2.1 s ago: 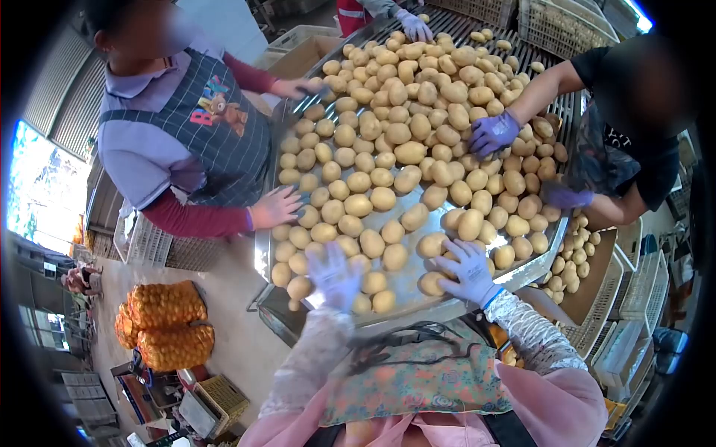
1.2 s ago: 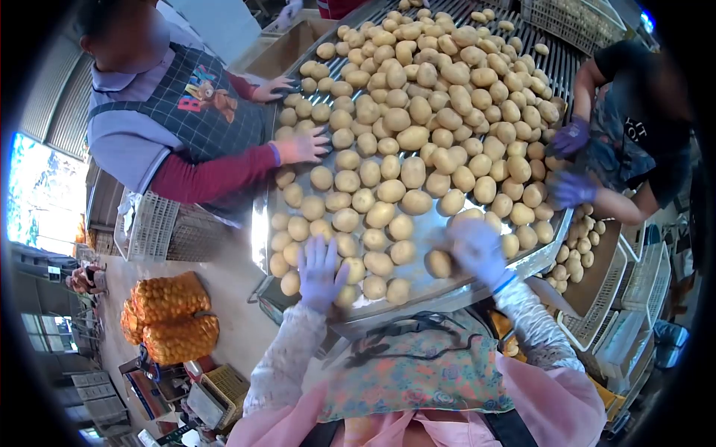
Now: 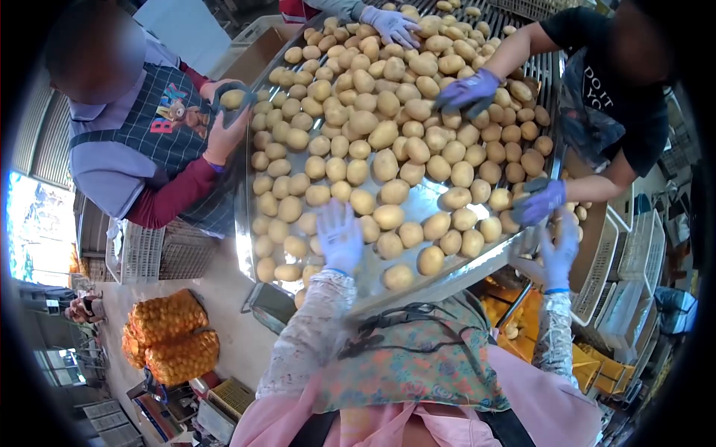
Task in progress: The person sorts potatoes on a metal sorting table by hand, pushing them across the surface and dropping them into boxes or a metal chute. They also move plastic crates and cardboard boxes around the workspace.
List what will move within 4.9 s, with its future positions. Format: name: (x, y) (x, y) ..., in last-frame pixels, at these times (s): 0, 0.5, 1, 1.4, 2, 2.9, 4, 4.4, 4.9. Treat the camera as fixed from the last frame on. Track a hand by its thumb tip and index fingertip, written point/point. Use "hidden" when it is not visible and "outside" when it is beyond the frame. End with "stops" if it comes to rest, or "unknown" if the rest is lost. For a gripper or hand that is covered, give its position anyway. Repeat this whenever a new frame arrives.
left hand: (362, 226)/(341, 202) (320, 293)/(299, 269) (348, 211)/(337, 190) (354, 213)/(347, 190) (322, 279)/(313, 256) (367, 275)/(333, 256) (334, 300)/(330, 274) (409, 254)/(410, 246) (588, 219)/(582, 183)
right hand: (543, 230)/(555, 210) (381, 289)/(364, 264) (427, 252)/(422, 245) (427, 273)/(416, 265) (579, 228)/(586, 219) (385, 239)/(380, 219) (415, 280)/(404, 248) (369, 308)/(359, 287) (382, 297)/(364, 276)

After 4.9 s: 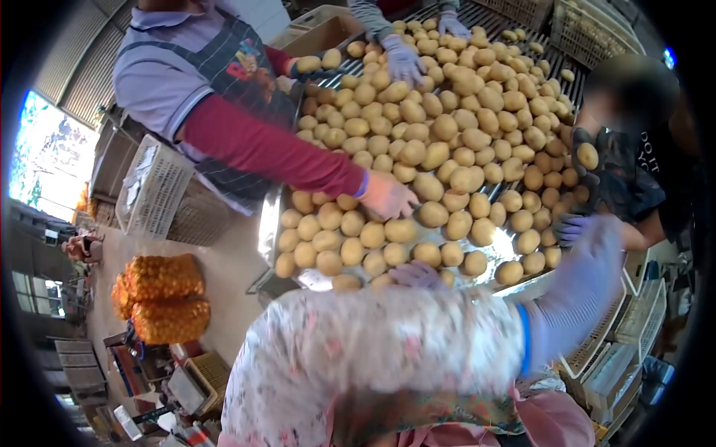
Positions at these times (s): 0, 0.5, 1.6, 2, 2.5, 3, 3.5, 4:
yellow potato: hidden hidden (477, 258) (501, 308) (580, 278) hidden hidden hidden
yellow potato: hidden hidden hidden hidden hidden hidden (494, 211) (538, 272)
left hand: (623, 272)/(624, 240) (591, 360)/(619, 315) (420, 291)/(419, 264) (477, 265)/(477, 244) (393, 304)/(403, 276) (395, 320)/(404, 289) (383, 306)/(375, 271) (419, 274)/(419, 244)
right hand: (399, 310)/(387, 285) (395, 313)/(384, 289) (487, 245)/(492, 240) (504, 288)/(497, 273) (575, 293)/(577, 279) (519, 256)/(526, 232) (496, 221)/(495, 201) (531, 288)/(537, 257)

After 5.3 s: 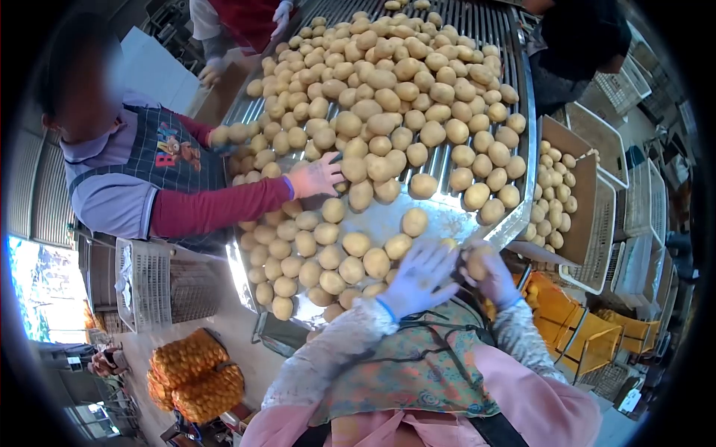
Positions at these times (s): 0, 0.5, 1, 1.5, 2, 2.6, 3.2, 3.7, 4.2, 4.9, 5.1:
yellow potato: hidden hidden hidden (420, 274) (532, 290) hidden hidden hidden hidden hidden hidden
left hand: (447, 283)/(447, 251) (360, 255)/(341, 234) (345, 267)/(320, 250) (334, 216)/(322, 197) (377, 301)/(372, 264) (404, 302)/(399, 270) (406, 283)/(395, 253) (403, 286)/(393, 255) (404, 277)/(391, 249) stops
right hand: (484, 254)/(472, 243) (509, 212)/(514, 179) (393, 253)/(382, 223) (435, 271)/(430, 249) (524, 294)/(520, 283) (466, 250)/(470, 227) (554, 212)/(569, 192) (562, 210)/(571, 203) (549, 317)/(550, 300) (428, 259)/(425, 233) (429, 255)/(427, 232)

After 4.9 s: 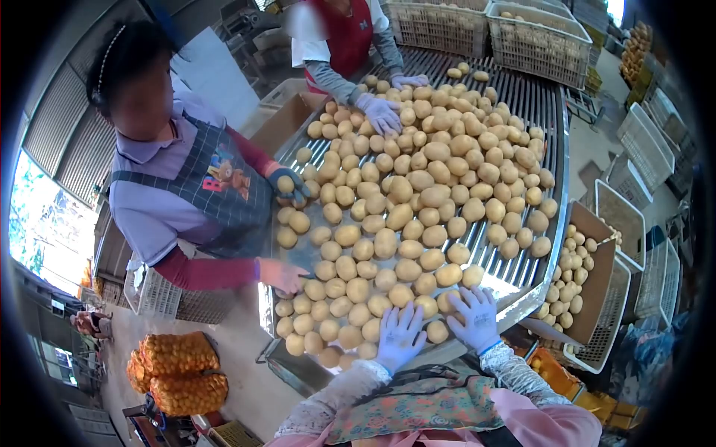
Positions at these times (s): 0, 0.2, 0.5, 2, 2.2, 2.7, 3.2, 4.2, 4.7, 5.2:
cardboard box of potatoes: (576, 277) (576, 277) (576, 277) (576, 277) (576, 277) (576, 277) (576, 277) (594, 259) (606, 253) (638, 252)
yellow potato: hidden hidden hidden (403, 215) (407, 221) (402, 251) (494, 307) hidden hidden hidden
yellow potato: hidden hidden hidden hidden hidden (449, 222) (516, 313) hidden hidden hidden
left hand: (424, 334)/(421, 307) (425, 333)/(420, 308) (425, 333)/(421, 307) (407, 225)/(393, 204) (412, 235)/(399, 213) (413, 258)/(399, 234) (502, 353)/(523, 326) (469, 352)/(488, 334) (471, 357)/(487, 340) (473, 348)/(487, 328)
right hand: (449, 322)/(451, 299) (451, 319)/(453, 298) (450, 318)/(452, 297) (446, 222)/(450, 194) (444, 227)/(450, 197) (451, 244)/(450, 215) (536, 321)/(506, 303) (607, 180)/(610, 172) (604, 265)/(612, 265) (642, 174)/(653, 139)

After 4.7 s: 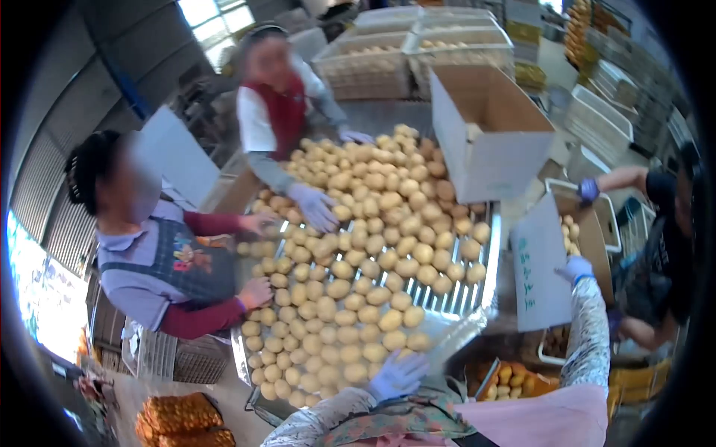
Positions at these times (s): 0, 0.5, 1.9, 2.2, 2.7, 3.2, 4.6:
white cardboard box, empty: (488, 129) (488, 129) (531, 280) (523, 284) stops
cardboard box of potatoes: (556, 259) (586, 252) stops
left hand: (419, 387)/(431, 370) (420, 379)/(428, 360) (300, 401)/(295, 381) (319, 364)/(303, 349) (304, 350)/(286, 337) (315, 332)/(315, 314) (314, 376)/(296, 358)
right hand: (557, 271)/(567, 268) (573, 172)/(577, 133) (533, 340)/(536, 313) (422, 344)/(415, 323) (345, 391)/(337, 373) (357, 373)/(347, 360) (349, 379)/(330, 357)

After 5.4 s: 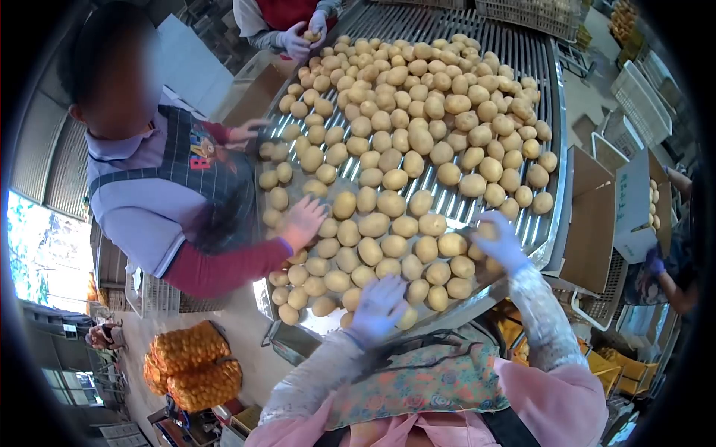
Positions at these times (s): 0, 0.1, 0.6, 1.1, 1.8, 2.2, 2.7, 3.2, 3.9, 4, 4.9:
yellow potato: (486, 232) (549, 230) hidden hidden hidden hidden hidden hidden hidden hidden hidden
left hand: (404, 306)/(403, 283) (403, 285)/(402, 269) (411, 288)/(406, 258) (332, 284)/(311, 271) (380, 274)/(361, 248) (327, 272)/(306, 255) (335, 337)/(315, 315) (334, 276)/(308, 253) (337, 250)/(328, 231) (329, 219)/(315, 200) (365, 199)/(345, 196)
right hand: (476, 239)/(479, 218) (537, 229)/(547, 212) (492, 274)/(493, 248) (384, 332)/(363, 315) (388, 269)/(381, 258) (381, 221)/(376, 203) (421, 307)/(407, 278) (449, 231)/(443, 212) (374, 319)/(363, 286) (377, 322)/(365, 290) (405, 283)/(398, 270)

